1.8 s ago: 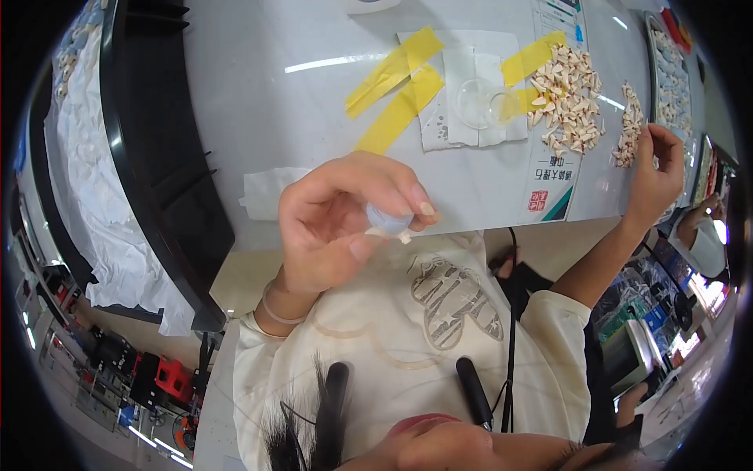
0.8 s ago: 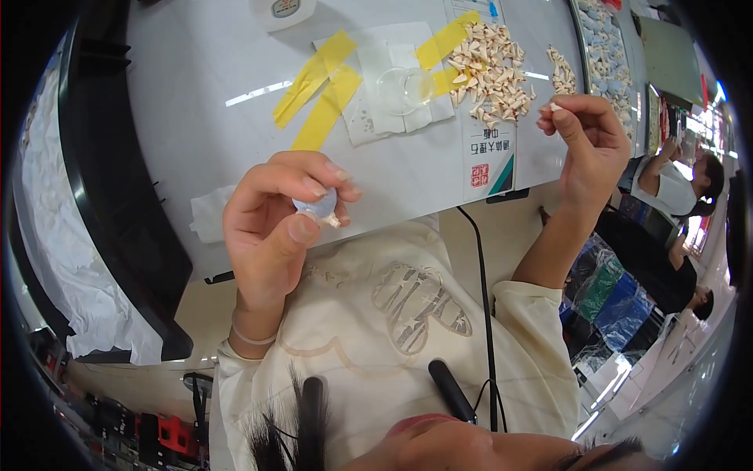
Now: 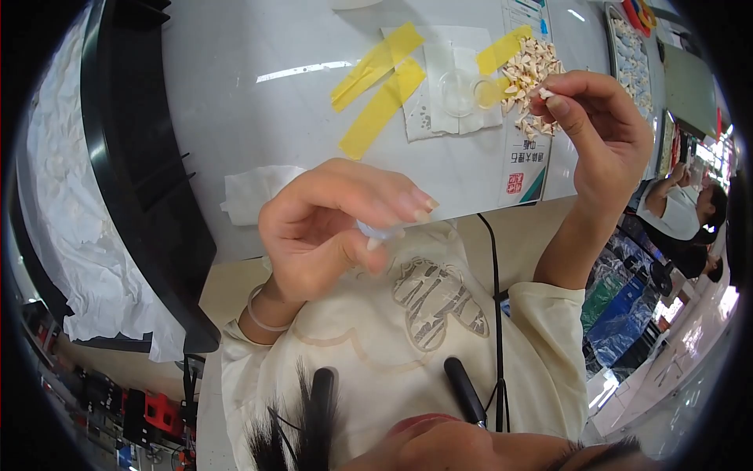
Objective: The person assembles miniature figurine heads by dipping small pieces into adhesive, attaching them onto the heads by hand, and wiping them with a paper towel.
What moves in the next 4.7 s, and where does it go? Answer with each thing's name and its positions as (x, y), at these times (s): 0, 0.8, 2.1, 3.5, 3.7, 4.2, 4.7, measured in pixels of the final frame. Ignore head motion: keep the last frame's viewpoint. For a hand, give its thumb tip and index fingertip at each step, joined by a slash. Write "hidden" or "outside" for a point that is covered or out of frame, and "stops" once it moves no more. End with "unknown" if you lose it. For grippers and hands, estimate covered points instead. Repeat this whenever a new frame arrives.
blue-haired figurine head: (379, 232) (407, 209) (399, 182) (424, 216) (423, 232) (443, 233) (439, 229)
small cream ear piece: (545, 94) (492, 86) (519, 144) (446, 213) (444, 223) hidden hidden
left hand: (389, 270)/(371, 217) (418, 245)/(431, 191) (396, 211)/(393, 134) (429, 239)/(419, 192) (429, 239)/(422, 198) (425, 252)/(432, 238) (428, 244)/(430, 230)
right hand: (555, 100)/(556, 81) (509, 88)/(520, 83) (531, 152)/(540, 136) (448, 222)/(473, 197) (439, 233)/(468, 205) (457, 234)/(462, 232) (446, 227)/(459, 221)

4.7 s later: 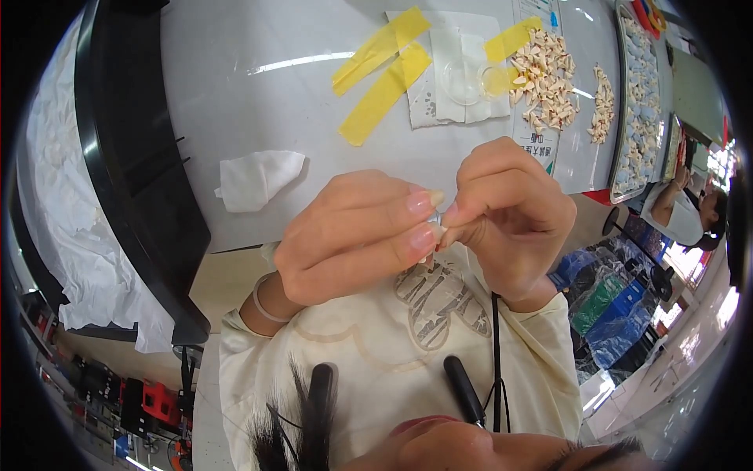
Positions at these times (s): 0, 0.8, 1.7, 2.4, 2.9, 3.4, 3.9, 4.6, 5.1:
blue-haired figurine head: (434, 224) (427, 209) (427, 217) (419, 209) (427, 205) (433, 204) (506, 195) (653, 137) hidden
small cream ear piece: hidden (448, 211) (450, 226) (411, 231) (440, 223) (470, 219) (496, 216) hidden hidden
left hand: (423, 240)/(423, 225) (430, 243)/(419, 173) (414, 242)/(406, 163) (394, 232)/(423, 169) (417, 232)/(430, 164) (437, 244)/(450, 175) (432, 207)/(443, 170) (419, 224)/(461, 221) unknown
right hand: (443, 223)/(456, 216) (440, 237)/(471, 196) (434, 254)/(462, 216) (422, 219)/(446, 189) (429, 224)/(454, 186) (447, 248)/(464, 180) (492, 217)/(522, 166) (650, 132)/(651, 126) (654, 139)/(660, 130)

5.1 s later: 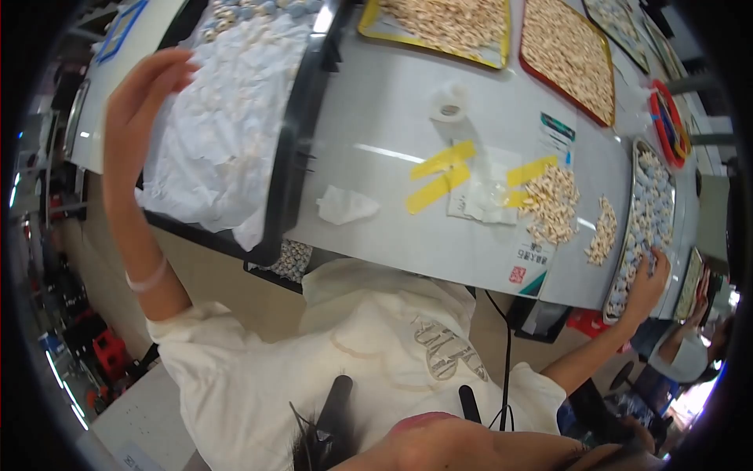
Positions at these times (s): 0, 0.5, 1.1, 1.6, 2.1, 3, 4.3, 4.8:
blue-haired figurine head: hidden hidden (244, 216) (446, 273) (441, 225) (455, 233) stops
left hand: (172, 75)/(186, 57) (287, 14)/outside (248, 258)/(237, 243) (442, 289)/(453, 256) (441, 235)/(451, 211) (451, 246)/(463, 226) (450, 248)/(462, 226) (444, 250)/(459, 228)
right hand: (648, 258)/(656, 249) (645, 262)/(649, 252) (611, 220)/(614, 214) (604, 218)/(607, 220) (607, 217)/(613, 211) (592, 227)/(597, 223) (615, 260)/(615, 250) (553, 215)/(559, 206)

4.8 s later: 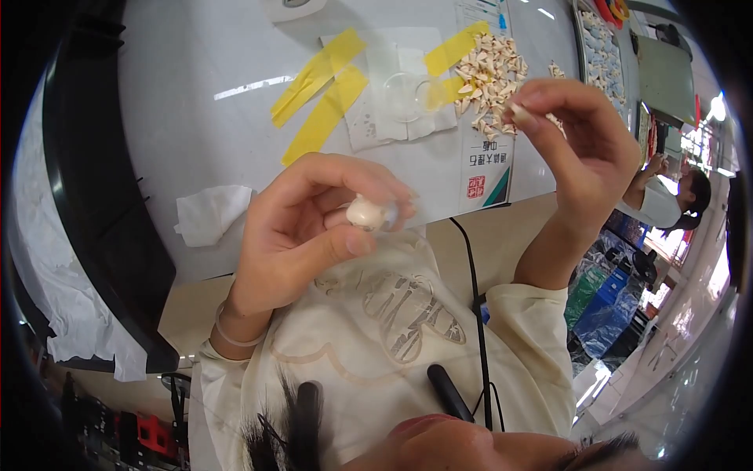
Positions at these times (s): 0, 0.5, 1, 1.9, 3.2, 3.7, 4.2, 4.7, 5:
blue-haired figurine head: (371, 214) (364, 221) (347, 221) (364, 241) (355, 234) (364, 235) (370, 241) stops
small cream ear piece: (518, 112) (424, 101) (413, 86) (392, 239) (461, 236) (404, 244) (392, 237) stops
left hand: (368, 246)/(379, 195) (352, 253)/(374, 203) (344, 265)/(365, 201) (365, 269)/(359, 210) (355, 256)/(359, 192) (365, 264)/(363, 198) (372, 273)/(373, 210) (379, 279)/(376, 224) (378, 277)/(375, 222)
right hand: (527, 117)/(535, 102) (449, 98)/(447, 82) (434, 88)/(438, 74) (388, 249)/(412, 223) (450, 239)/(465, 215) (408, 258)/(429, 224) (379, 250)/(417, 234) (387, 241)/(418, 241) (393, 236)/(411, 231)

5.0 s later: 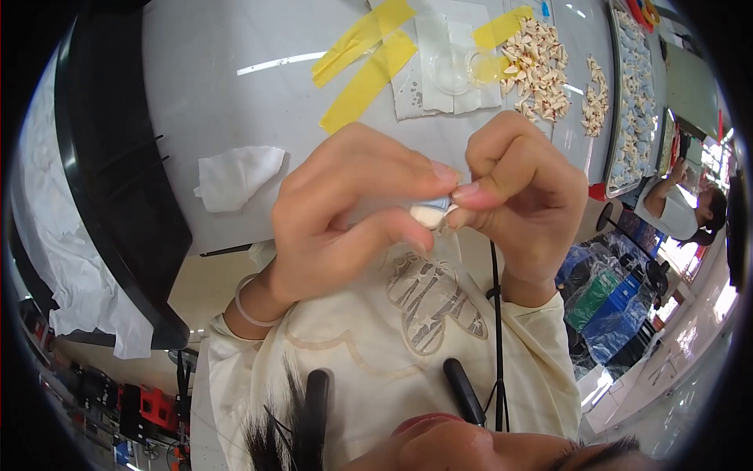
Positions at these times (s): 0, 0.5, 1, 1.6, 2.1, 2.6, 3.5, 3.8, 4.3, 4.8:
blue-haired figurine head: (431, 212) (415, 195) (416, 173) (414, 168) (408, 175) (399, 168) (402, 169) (399, 172) (382, 158) (391, 155)
small cream ear piece: (452, 208) (439, 208) (429, 182) hidden hidden hidden hidden hidden hidden (367, 138)
small cream ear piece: hidden hidden hidden hidden hidden (574, 116) (543, 90) (507, 67) (483, 72) (496, 157)
left hand: (434, 248)/(438, 186) (418, 258)/(423, 168) (424, 232)/(416, 148) (411, 225)/(411, 144) (402, 231)/(410, 151) (388, 215)/(405, 136) (404, 221)/(418, 137) (400, 223)/(419, 146) (357, 203)/(410, 134) (388, 201)/(401, 120)
right hand: (451, 205)/(473, 199) (598, 106)/(608, 85) (578, 116)/(579, 99) (579, 103)/(583, 98) (585, 110)/(589, 97) (571, 124)/(580, 101) (547, 97)/(557, 78) (519, 71)/(518, 52) (495, 42)/(501, 29) (494, 161)/(514, 130)

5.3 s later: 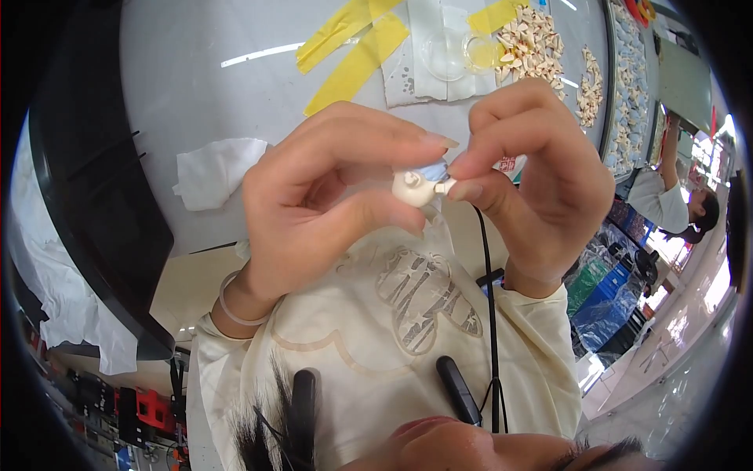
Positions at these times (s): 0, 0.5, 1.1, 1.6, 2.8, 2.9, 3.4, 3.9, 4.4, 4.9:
blue-haired figurine head: (418, 184) (425, 207) (426, 203) (423, 205) (426, 176) (431, 174) (427, 173) (416, 185) (424, 193) (424, 191)
small cream ear piece: (445, 187) (450, 198) (456, 199) (452, 198) (463, 147) stops
small cream ear piece: hidden hidden hidden hidden hidden hidden (598, 99) (576, 154) (513, 56) (479, 41)
left hand: (422, 228)/(417, 143) (430, 227)/(435, 172) (429, 231)/(430, 166) (429, 229)/(425, 167) (430, 219)/(417, 136) (432, 214)/(419, 136) (428, 214)/(418, 137) (416, 223)/(421, 143) (426, 243)/(425, 151) (407, 223)/(433, 155)
right hand: (444, 204)/(471, 164) (447, 195)/(479, 176) (444, 207)/(484, 172) (441, 200)/(471, 172) (596, 123)/(603, 115) (598, 116)/(603, 109) (605, 107)/(606, 100) (577, 152)/(588, 141) (531, 64)/(535, 47) (499, 45)/(509, 39)

